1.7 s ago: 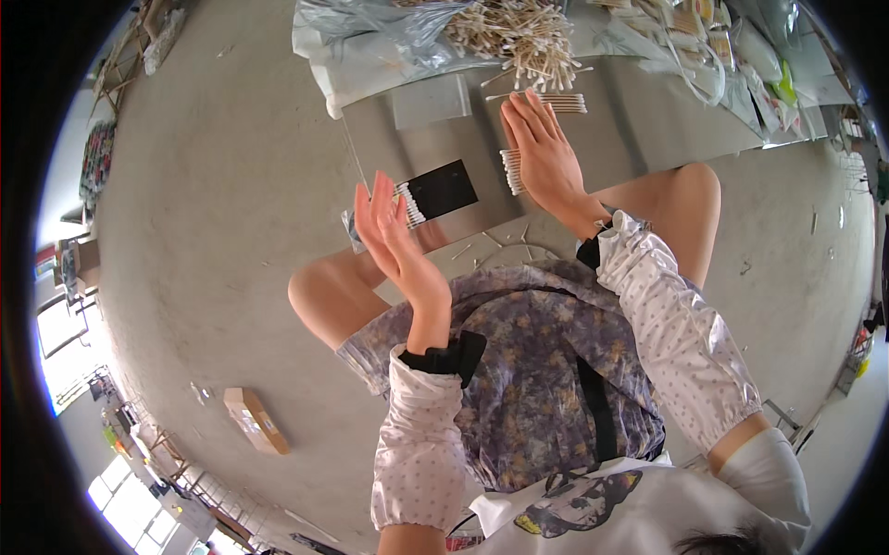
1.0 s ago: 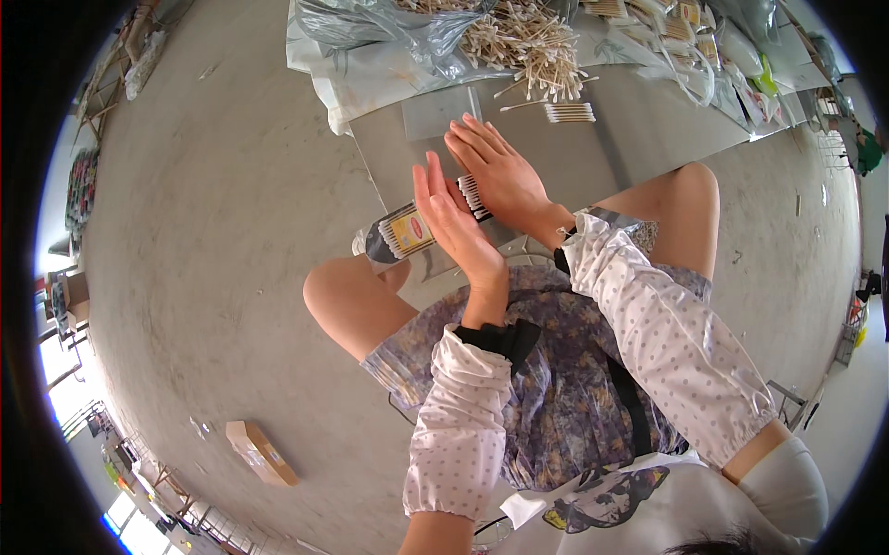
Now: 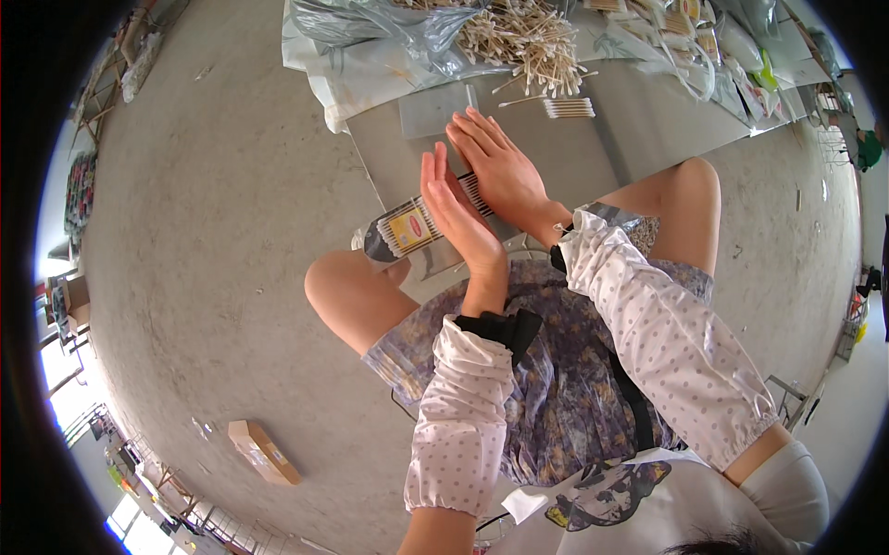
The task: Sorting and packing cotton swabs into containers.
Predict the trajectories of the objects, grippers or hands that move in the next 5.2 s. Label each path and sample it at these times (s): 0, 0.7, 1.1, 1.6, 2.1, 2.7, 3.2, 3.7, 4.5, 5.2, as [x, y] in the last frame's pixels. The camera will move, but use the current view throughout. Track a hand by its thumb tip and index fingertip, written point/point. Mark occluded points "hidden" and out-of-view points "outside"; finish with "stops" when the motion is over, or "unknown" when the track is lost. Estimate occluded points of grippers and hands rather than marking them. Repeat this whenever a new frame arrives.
row of cotton swabs: [478, 193] [476, 191] [477, 191] [452, 207] [442, 211] [434, 211] hidden hidden hidden hidden
bunch of cotton swabs: [568, 107] [568, 107] [568, 107] [568, 107] [568, 107] [568, 107] [572, 103] [554, 150] [550, 154] [560, 156]
left hand: [423, 183]/[425, 151] [419, 210]/[441, 212] [359, 216]/[363, 210] [380, 195]/[388, 220] [382, 190]/[403, 211] [360, 200]/[389, 221] [345, 222]/[340, 220] [540, 135]/[537, 111] [520, 181]/[511, 160] [497, 137]/[496, 115]
right hand: [472, 159]/[455, 127] [474, 157]/[454, 126] [478, 156]/[455, 123] [449, 165]/[430, 134] [442, 170]/[418, 139] [455, 145]/[438, 131] [543, 122]/[540, 88] [560, 161]/[548, 143] [551, 162]/[543, 159] [546, 159]/[541, 143]

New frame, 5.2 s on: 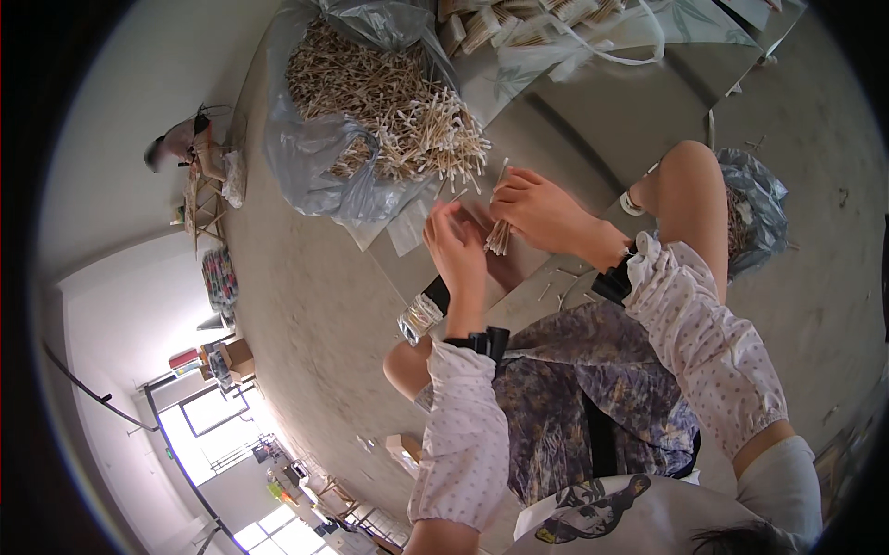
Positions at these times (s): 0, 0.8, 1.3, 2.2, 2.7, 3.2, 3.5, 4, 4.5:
left hand: [467, 221]/[455, 206] [485, 240]/[478, 235] [446, 187]/[449, 168] [443, 207]/[444, 184] [432, 223]/[433, 209] [450, 208]/[444, 204] [456, 217]/[449, 208] [454, 217]/[449, 214] [474, 206]/[473, 203]
right hand: [512, 224]/[498, 214] [509, 226]/[500, 221] [503, 232]/[480, 222] [510, 227]/[491, 220] [512, 225]/[493, 215] [510, 222]/[492, 214] [515, 220]/[494, 210] [513, 186]/[494, 173] [491, 192]/[494, 189]

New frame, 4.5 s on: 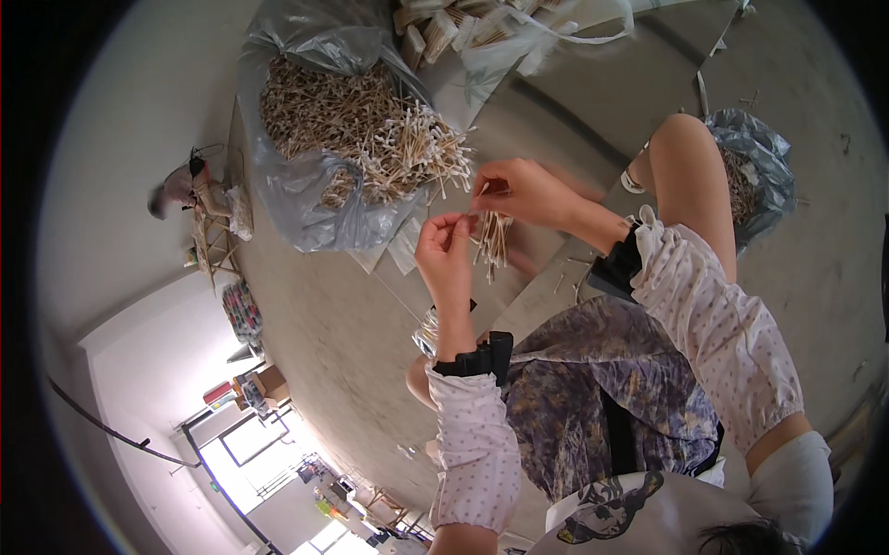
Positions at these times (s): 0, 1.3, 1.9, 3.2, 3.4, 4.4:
left hand: [464, 217]/[463, 215] [490, 250]/[463, 233] [498, 246]/[472, 223] [454, 276]/[450, 270] [452, 261]/[448, 255] [493, 265]/[487, 248]
right hand: [477, 203]/[480, 199] [610, 148]/[605, 151] [581, 180]/[560, 140] [509, 210]/[503, 213] [505, 226]/[499, 229] [536, 158]/[524, 160]

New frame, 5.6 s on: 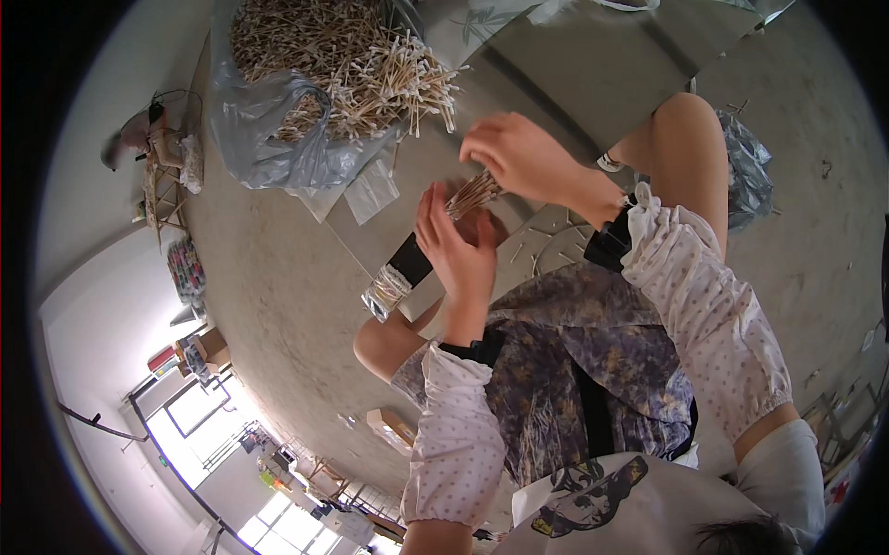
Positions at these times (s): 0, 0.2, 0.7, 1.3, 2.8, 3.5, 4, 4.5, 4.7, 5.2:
bunch of cotton swabs: [474, 194] [484, 182] [471, 171] [460, 175] [465, 191] [452, 192] [466, 181] stops
left hand: [477, 212]/[439, 184] [522, 193]/[457, 164] [536, 189]/[456, 172] [531, 197]/[454, 174] [487, 538]/outside [490, 505]/[527, 519] [527, 186]/[444, 163] [396, 211]/[381, 192] [401, 203]/[389, 179] [379, 200]/[387, 168]
right hand: [475, 156]/[470, 158] [492, 132]/[486, 132] [495, 134]/[491, 133] [491, 138]/[483, 135] [490, 133]/[484, 130] [482, 193]/[445, 137] [479, 126]/[483, 90] [488, 108]/[477, 97] [477, 120]/[463, 109] [475, 109]/[457, 99]

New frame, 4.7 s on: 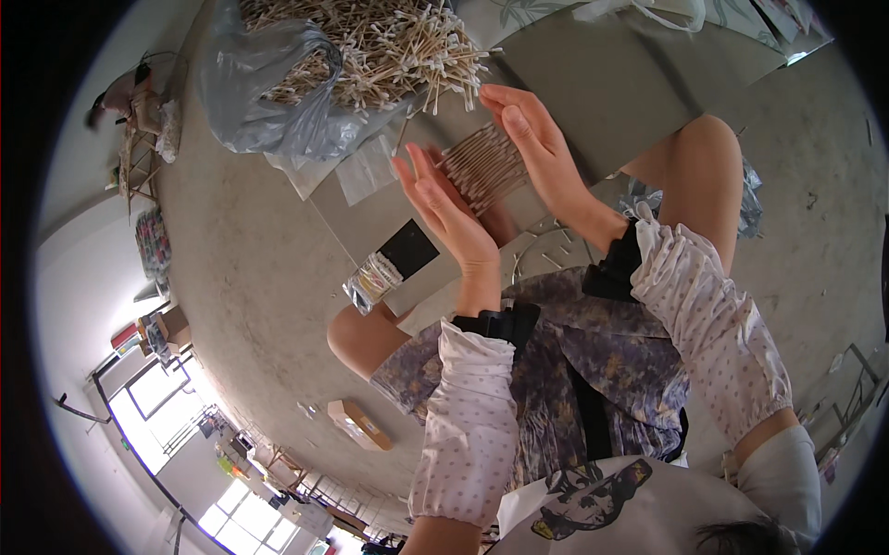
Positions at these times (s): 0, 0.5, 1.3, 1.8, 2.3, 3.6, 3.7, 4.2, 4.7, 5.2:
left hand: [410, 185]/[393, 158] [385, 179]/[391, 146] [398, 187]/[400, 155] [390, 172]/[399, 142] [561, 199]/[470, 144] unknown
right hand: [510, 106]/[489, 93] [510, 94]/[486, 81] [500, 105]/[476, 91] [507, 98]/[475, 91] [515, 101]/[498, 96] [552, 152]/[540, 165] [551, 152]/[540, 166] [545, 147]/[537, 163] [544, 142]/[530, 155] [541, 139]/[527, 152]

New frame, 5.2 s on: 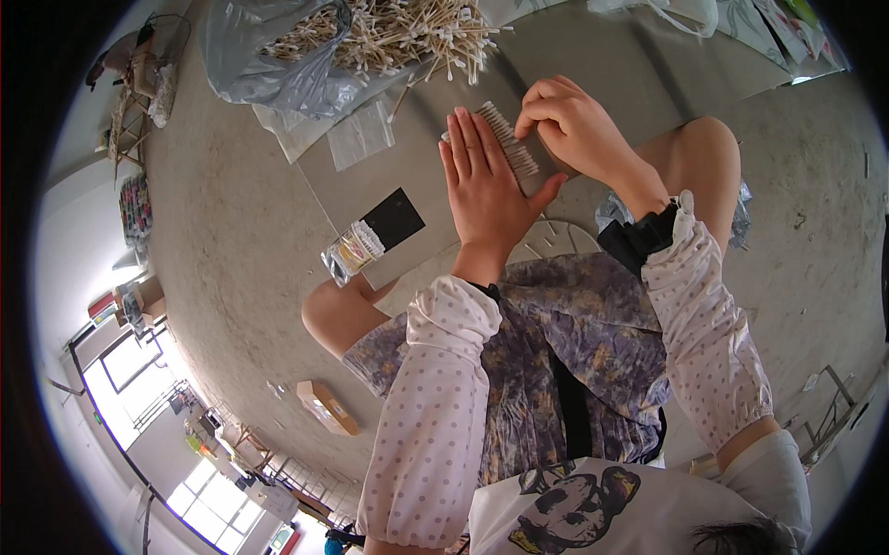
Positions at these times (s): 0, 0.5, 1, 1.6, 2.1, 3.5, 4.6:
bunch of cotton swabs: hidden hidden [503, 142] [516, 153] [502, 162] [441, 187] [422, 201]
small row of cotton swabs: hidden hidden hidden hidden [490, 89] [510, 81] [510, 81]
right hand: [542, 122]/[527, 133] [541, 122]/[526, 133] [534, 118]/[520, 128] [508, 120]/[502, 122] [507, 102]/[508, 80] [436, 151]/[410, 122] [413, 168]/[392, 139]

